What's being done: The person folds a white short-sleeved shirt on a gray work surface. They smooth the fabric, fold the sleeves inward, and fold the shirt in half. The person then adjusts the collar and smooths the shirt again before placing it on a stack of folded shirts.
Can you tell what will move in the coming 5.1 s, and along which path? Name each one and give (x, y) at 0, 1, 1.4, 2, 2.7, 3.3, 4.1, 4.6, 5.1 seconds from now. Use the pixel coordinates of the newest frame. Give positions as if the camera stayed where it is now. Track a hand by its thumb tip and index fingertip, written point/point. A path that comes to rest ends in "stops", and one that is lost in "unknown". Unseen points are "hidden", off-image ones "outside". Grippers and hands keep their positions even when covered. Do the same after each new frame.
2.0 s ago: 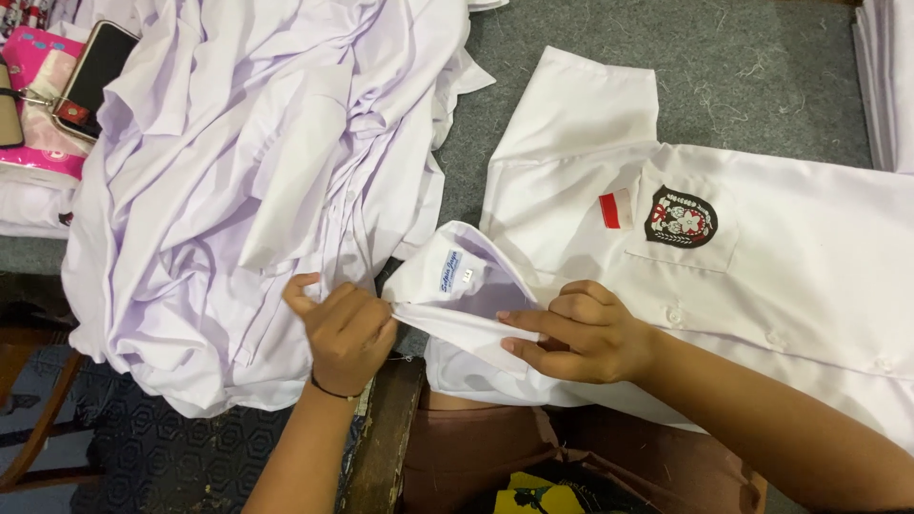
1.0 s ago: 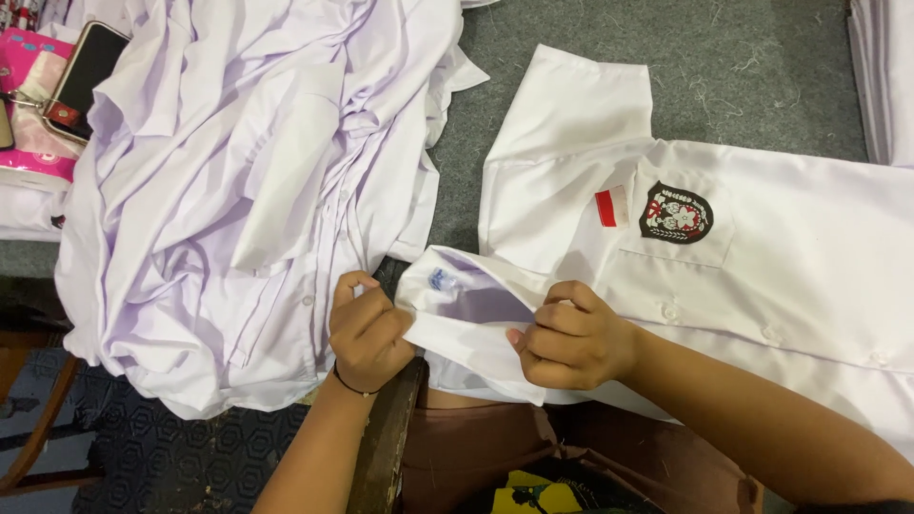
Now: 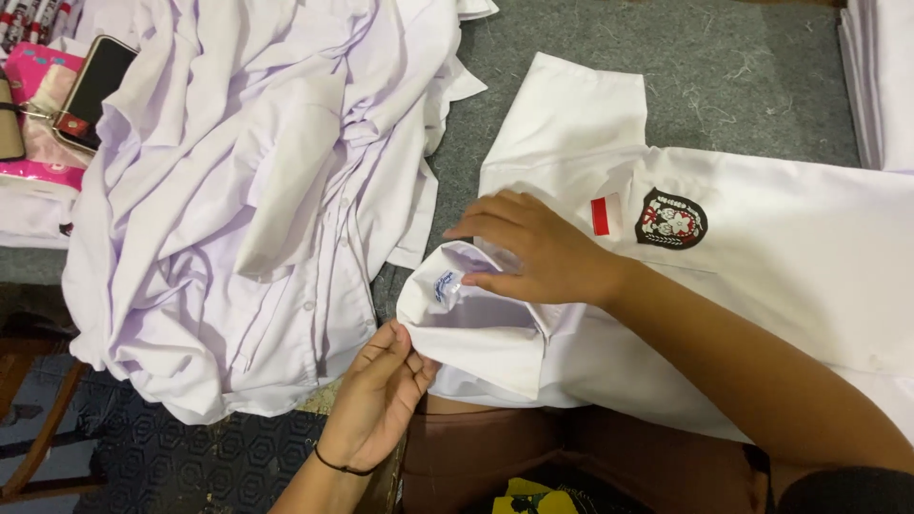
left hand: (405, 331)/(419, 316) (409, 341)/(430, 327) (411, 333)/(416, 327) (443, 346)/(452, 334) (418, 358)/(446, 334) (426, 362)/(440, 350) (395, 342)/(419, 347) (410, 340)/(405, 350) (440, 355)/(430, 339)
right hand: (464, 281)/(448, 239) (482, 249)/(475, 254) (495, 246)/(486, 248) (490, 242)/(480, 243) (470, 252)/(461, 254) (452, 226)/(452, 236) (448, 234)/(440, 239) (446, 237)/(441, 240) (442, 242)/(434, 242)

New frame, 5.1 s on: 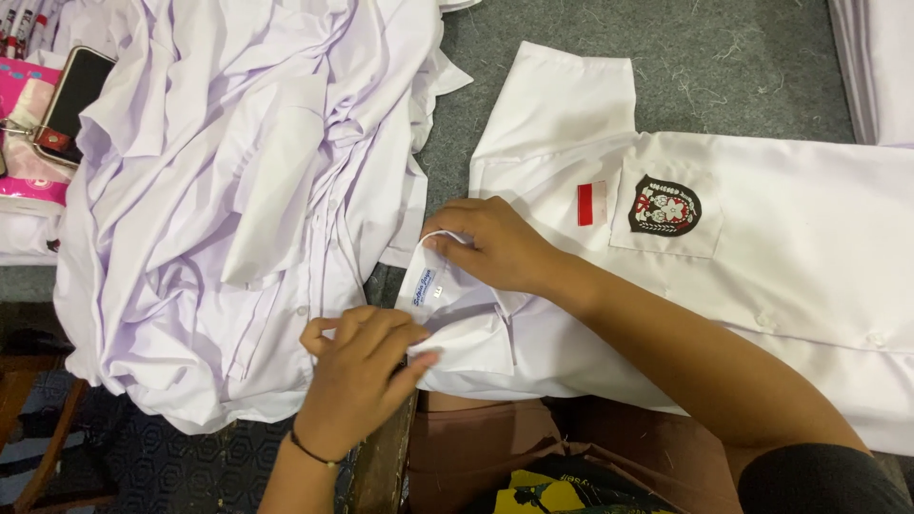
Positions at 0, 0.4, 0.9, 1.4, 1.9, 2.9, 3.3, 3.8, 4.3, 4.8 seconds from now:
left hand: (432, 354)/(422, 338) (481, 342)/(474, 319) (493, 321)/(487, 320) (514, 306)/(494, 299) (498, 299)/(502, 303) (466, 326)/(463, 318) (460, 321)/(453, 314) (457, 320)/(434, 318) (461, 311)/(462, 301) (452, 323)/(434, 327)
right hand: (430, 240)/(422, 240) (431, 241)/(418, 242) (437, 237)/(421, 235) (457, 233)/(439, 230) (462, 234)/(445, 231) (463, 320)/(480, 282) (469, 320)/(486, 311) (479, 304)/(502, 304) (478, 308)/(495, 301) (484, 309)/(512, 301)

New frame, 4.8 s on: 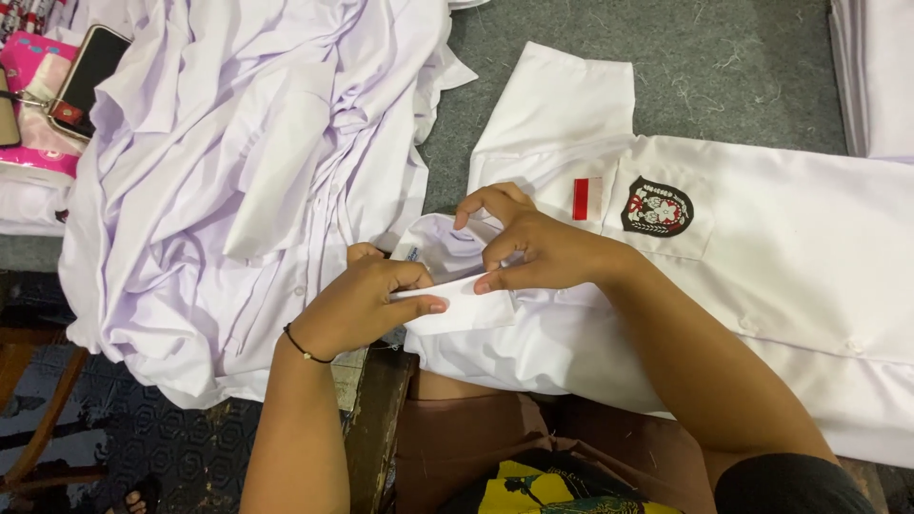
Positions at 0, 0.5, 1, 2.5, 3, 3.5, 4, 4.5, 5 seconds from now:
white short-sleeved shirt with pocket badge: (695, 286) (681, 286) (702, 291) (571, 334) (571, 343) (629, 343) (618, 328) (618, 303) (638, 307)
left hand: (441, 308)/(424, 312) (397, 303)/(394, 290) (416, 340)/(398, 323) (465, 219)/(451, 170) (455, 300)/(464, 256) (481, 246)/(474, 213) (492, 149)/(480, 142) (515, 115)/(516, 93) (513, 336)/(489, 338)
right hand: (471, 295)/(500, 290) (545, 230)/(528, 210) (788, 191)/(789, 158) (742, 239)/(748, 252) (852, 226)/(847, 233) outside (788, 164)/(783, 142) (806, 121)/(817, 114) (849, 325)/(847, 348)

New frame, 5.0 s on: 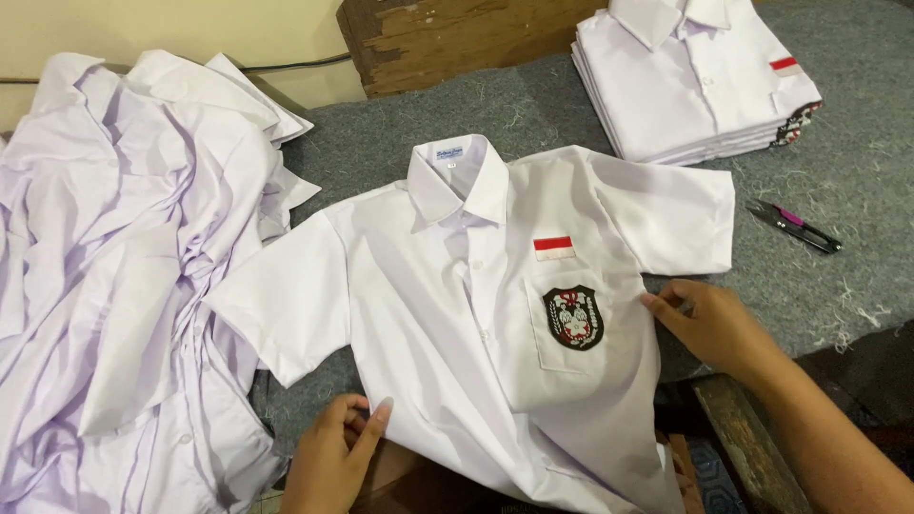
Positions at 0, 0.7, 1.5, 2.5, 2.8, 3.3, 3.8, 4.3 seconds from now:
white short-sleeved shirt with pocket badge: (486, 343) (494, 353) (495, 383) (503, 384) (505, 382) (489, 363) (494, 358) (489, 339)
left hand: (385, 409)/(371, 417) (327, 442)/(321, 446) (335, 401)/(323, 395) (335, 264)/(322, 245) (337, 245)/(321, 256) (334, 227)/(314, 235) (485, 225)/(488, 200) (471, 216)/(477, 193)
right hand: (644, 301)/(657, 318) (676, 320)/(687, 334) (734, 232)/(759, 242) (639, 202)/(632, 188) (585, 187)/(586, 182) (578, 163)/(590, 163) (504, 233)/(505, 224) (506, 213)/(503, 214)

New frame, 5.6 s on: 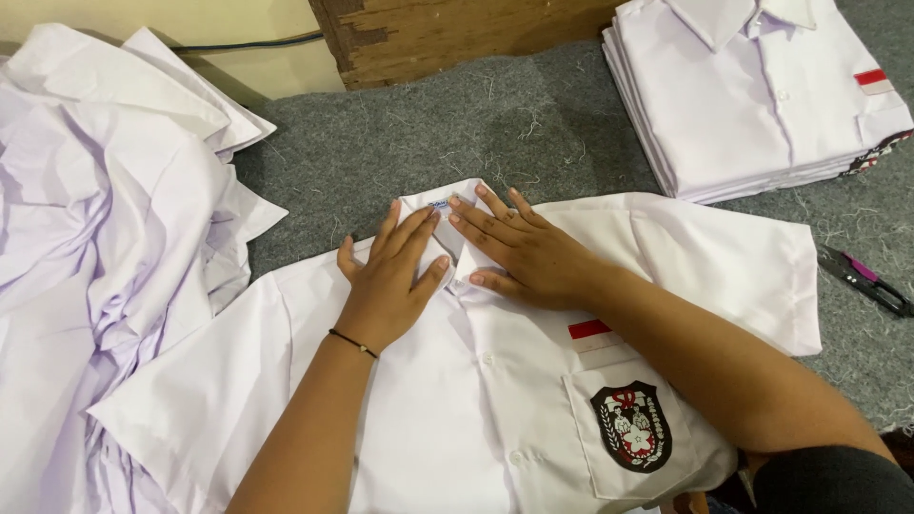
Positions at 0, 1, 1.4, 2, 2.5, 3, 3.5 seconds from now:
left hand: (447, 258)/(438, 221) (451, 260)/(431, 212) (471, 265)/(436, 207) (462, 268)/(457, 217) (465, 269)/(453, 222) (415, 255)/(413, 217) (419, 239)/(407, 201)
right hand: (469, 279)/(451, 222) (461, 278)/(442, 228) (464, 277)/(444, 224) (463, 265)/(449, 213) (472, 216)/(472, 163) (452, 299)/(422, 264) (451, 301)/(423, 258)

